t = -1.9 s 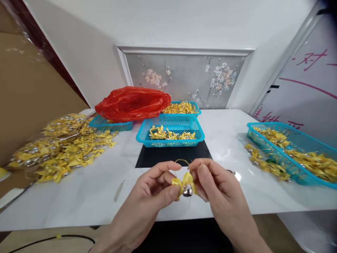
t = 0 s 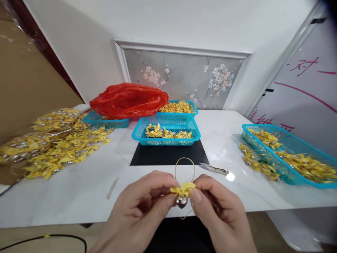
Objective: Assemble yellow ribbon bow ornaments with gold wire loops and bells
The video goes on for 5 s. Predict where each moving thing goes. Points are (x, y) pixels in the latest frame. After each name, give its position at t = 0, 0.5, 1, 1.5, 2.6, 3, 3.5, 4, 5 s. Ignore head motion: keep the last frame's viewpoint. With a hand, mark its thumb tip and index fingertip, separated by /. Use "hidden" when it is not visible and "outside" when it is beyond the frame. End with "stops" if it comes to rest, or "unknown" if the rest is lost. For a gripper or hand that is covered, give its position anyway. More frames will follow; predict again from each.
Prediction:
yellow ribbon bow ornament with bell and gold loop: (183, 192) (159, 174) (157, 171) (160, 171) (166, 180) (178, 180) (183, 188) (183, 186) (185, 191)
sewing needle with thread: hidden (196, 183) (169, 174) (170, 174) hidden hidden hidden hidden hidden
left hand: (177, 194)/(180, 191) (164, 188)/(156, 171) (161, 188)/(157, 168) (164, 185)/(156, 167) (170, 182)/(167, 176) (172, 186)/(174, 178) (181, 193)/(178, 189) (178, 190)/(178, 187) (182, 196)/(179, 197)
right hand: (190, 188)/(189, 205) (200, 185)/(190, 180) (187, 170)/(170, 170) (189, 177)/(171, 179) (189, 176)/(174, 185) (182, 177)/(179, 186) (184, 184)/(182, 195) (188, 187)/(181, 193) (191, 187)/(186, 193)

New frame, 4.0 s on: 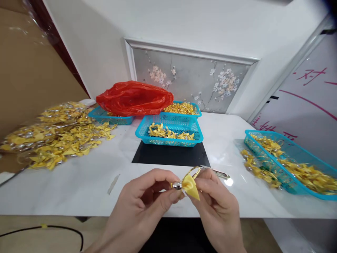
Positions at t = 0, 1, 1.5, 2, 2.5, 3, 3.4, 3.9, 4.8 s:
yellow ribbon bow ornament with bell and gold loop: (187, 186) (188, 190) (180, 187) (176, 181) (174, 178) (171, 182) (176, 183) (175, 181) (179, 180)
sewing needle with thread: hidden hidden hidden hidden (186, 199) (182, 194) (180, 191) (179, 190) hidden
left hand: (182, 189)/(182, 186) (186, 195)/(183, 195) (184, 191)/(180, 193) (178, 189)/(177, 188) (173, 182)/(174, 188) (164, 185)/(168, 191) (172, 186)/(174, 184) (171, 187)/(173, 186) (163, 196)/(178, 192)
right hand: (191, 187)/(185, 192) (194, 187)/(189, 193) (195, 193)/(182, 200) (184, 194)/(174, 196) (197, 194)/(189, 209) unknown

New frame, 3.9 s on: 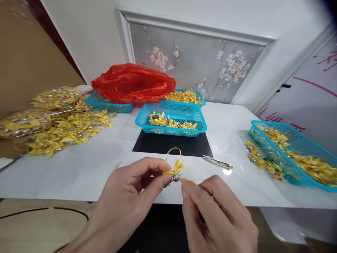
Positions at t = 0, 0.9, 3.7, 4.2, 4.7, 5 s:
yellow ribbon bow ornament with bell and gold loop: (176, 171) (180, 170) (173, 184) (169, 184) (178, 186) (171, 188)
left hand: (171, 176)/(174, 176) (163, 185)/(179, 181) (160, 200)/(174, 199) (143, 219)/(180, 200) (165, 192)/(176, 200) (167, 184)/(165, 192)

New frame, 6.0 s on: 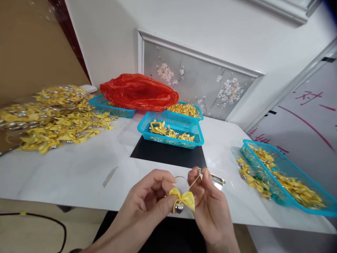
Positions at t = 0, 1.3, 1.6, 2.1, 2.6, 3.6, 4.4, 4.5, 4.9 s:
yellow ribbon bow ornament with bell and gold loop: (181, 200) (180, 200) (178, 199) (182, 221) (183, 218) (179, 197) (172, 186) (179, 188) (194, 182)
left hand: (178, 195)/(175, 197) (178, 205)/(180, 200) (179, 206)/(181, 192) (171, 217)/(184, 232) (168, 216)/(193, 230) (170, 184)/(174, 180) (170, 177)/(171, 172) (170, 178)/(171, 170) (179, 178)/(181, 174)
right hand: (204, 173)/(202, 171) (187, 191)/(187, 212) (187, 192)/(188, 216) (191, 214)/(187, 218) (184, 222)/(180, 222) (188, 193)/(188, 209) (218, 187)/(214, 167) (223, 184)/(222, 164) (219, 155)/(215, 156)

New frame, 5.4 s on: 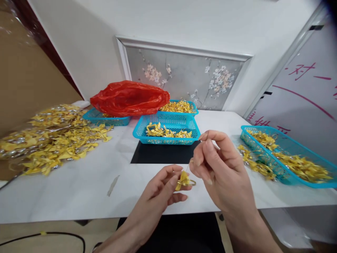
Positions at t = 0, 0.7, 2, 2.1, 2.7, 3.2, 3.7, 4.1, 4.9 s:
yellow ribbon bow ornament with bell and gold loop: (184, 181) (180, 188) (174, 189) (172, 189) (171, 192) (169, 196) (173, 192) (171, 187) (172, 192)
sewing needle with thread: (178, 176) (191, 172) hidden hidden hidden hidden hidden hidden (183, 191)
left hand: (178, 171)/(184, 170) (183, 188)/(179, 192) (171, 182)/(172, 207) (167, 181)/(168, 205) (169, 180)/(167, 198) (168, 179)/(165, 196) (175, 186)/(175, 199) (175, 189)/(174, 202) (168, 180)/(169, 193)
right hand: (205, 141)/(200, 142) (211, 153)/(206, 155) unknown

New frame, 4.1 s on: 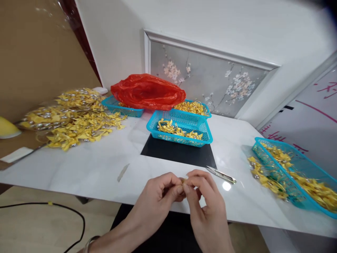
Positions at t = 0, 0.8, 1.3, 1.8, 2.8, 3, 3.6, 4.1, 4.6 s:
yellow ribbon bow ornament with bell and gold loop: (183, 182) (184, 187) (185, 181) (185, 180) (181, 175) (181, 175) (183, 170) (181, 170) (186, 172)
sewing needle with thread: hidden (194, 188) (181, 183) (169, 178) (164, 176) (163, 175) hidden hidden hidden
left hand: (187, 185)/(184, 197) (182, 175)/(182, 187) (186, 175)/(174, 187) (187, 177)/(171, 180) (181, 172)/(165, 178) (180, 171)/(165, 178) (176, 177)/(181, 183) (179, 180)/(181, 188) (179, 178)/(178, 191)
right hand: (192, 184)/(187, 191) (201, 180)/(197, 184) (201, 182)/(195, 185) (202, 183)/(195, 185) (233, 186)/(230, 186) (235, 187)/(232, 188) (225, 203)/(222, 206) (202, 192)/(196, 186) (220, 177)/(216, 181)

